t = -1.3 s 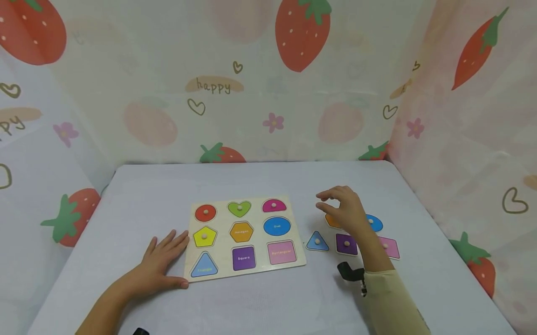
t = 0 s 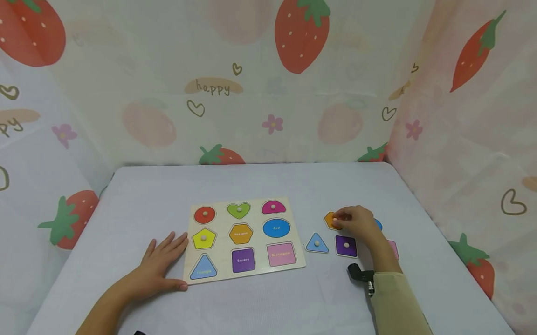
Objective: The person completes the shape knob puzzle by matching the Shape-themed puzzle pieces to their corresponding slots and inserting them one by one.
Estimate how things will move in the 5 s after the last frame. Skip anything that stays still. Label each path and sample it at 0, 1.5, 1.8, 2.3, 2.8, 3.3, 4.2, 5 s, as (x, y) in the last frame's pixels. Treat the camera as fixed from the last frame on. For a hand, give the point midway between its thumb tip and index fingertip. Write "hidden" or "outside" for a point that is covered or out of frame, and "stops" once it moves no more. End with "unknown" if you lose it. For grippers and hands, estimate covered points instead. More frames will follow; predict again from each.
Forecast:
orange hexagon puzzle piece: (335, 221) (312, 203) (292, 203) (259, 207) (245, 218) (242, 227) (240, 233) (240, 233)
right hand: (326, 216) (304, 200) (286, 200) (256, 204) (243, 214) (240, 222) (237, 228) (237, 228)

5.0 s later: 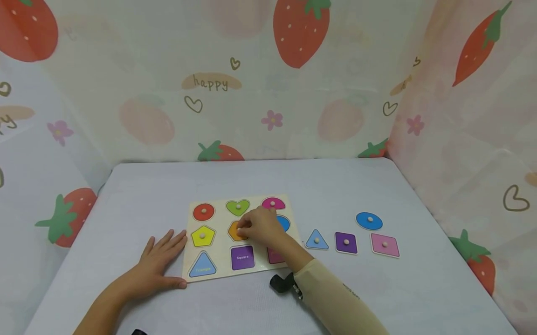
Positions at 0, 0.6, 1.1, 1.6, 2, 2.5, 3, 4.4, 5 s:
right hand: (237, 226) (237, 221) (249, 209) (292, 194) (325, 193) (344, 192) (355, 200) (358, 214) (358, 207)

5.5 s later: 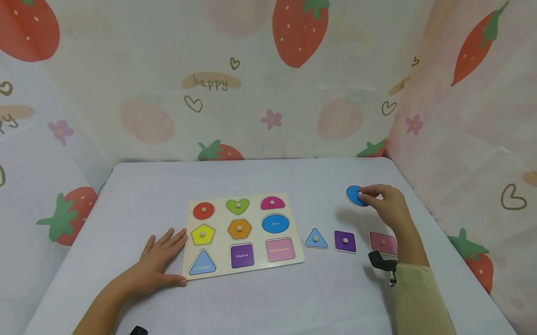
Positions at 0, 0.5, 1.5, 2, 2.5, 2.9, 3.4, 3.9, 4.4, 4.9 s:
blue oval puzzle piece: (358, 195) (332, 186) (286, 204) (279, 216) (275, 222) stops
right hand: (350, 191) (326, 182) (283, 199) (275, 210) (272, 215) (270, 218) (271, 218) (276, 223) (297, 226) (308, 231)

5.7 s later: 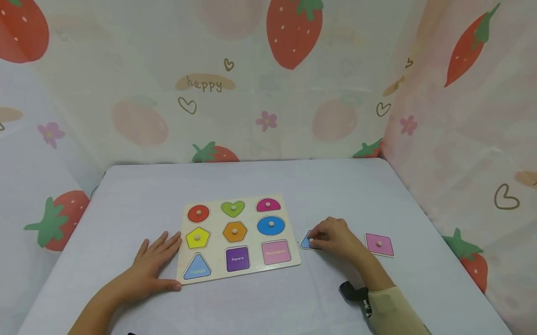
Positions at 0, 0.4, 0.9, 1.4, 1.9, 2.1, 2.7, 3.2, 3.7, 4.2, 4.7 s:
light blue triangle puzzle piece: (311, 240) (310, 239) (299, 221) (258, 223) (215, 240) (202, 250) (195, 263) stops
right hand: (303, 236) (304, 234) (294, 220) (255, 221) (214, 236) (203, 245) (195, 256) (194, 260) (194, 261) (195, 262) (202, 251)

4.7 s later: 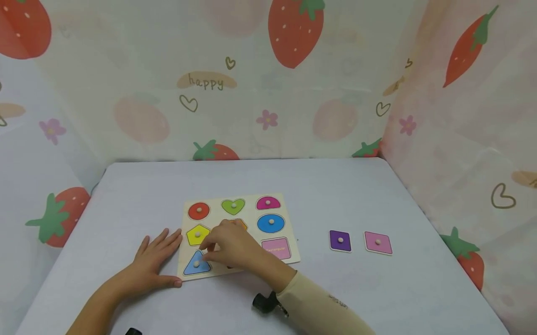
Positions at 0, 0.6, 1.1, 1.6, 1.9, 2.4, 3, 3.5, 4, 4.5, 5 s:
purple square puzzle piece: (340, 240) (340, 240) (340, 240) (340, 240) (340, 240) (340, 240) (342, 241) (341, 241) (332, 230) (314, 206) (269, 213)
right hand: (202, 249) (239, 230) (284, 219) (312, 214) (322, 218) (328, 231) (331, 236) (331, 235) (322, 226) (306, 205) (264, 211)

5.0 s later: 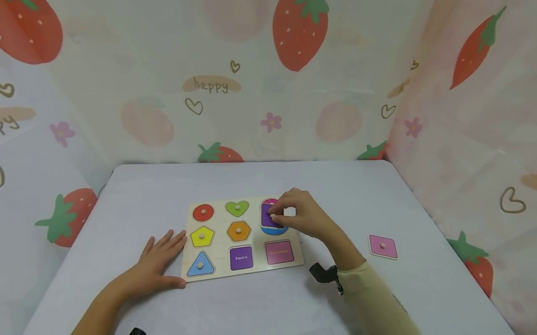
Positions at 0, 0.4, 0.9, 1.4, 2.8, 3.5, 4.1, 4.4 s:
purple square puzzle piece: (273, 216) (247, 235) (241, 251) (241, 256) stops
right hand: (268, 213) (244, 231) (238, 245) (237, 251) (252, 240) (293, 222) (336, 219) (353, 223)

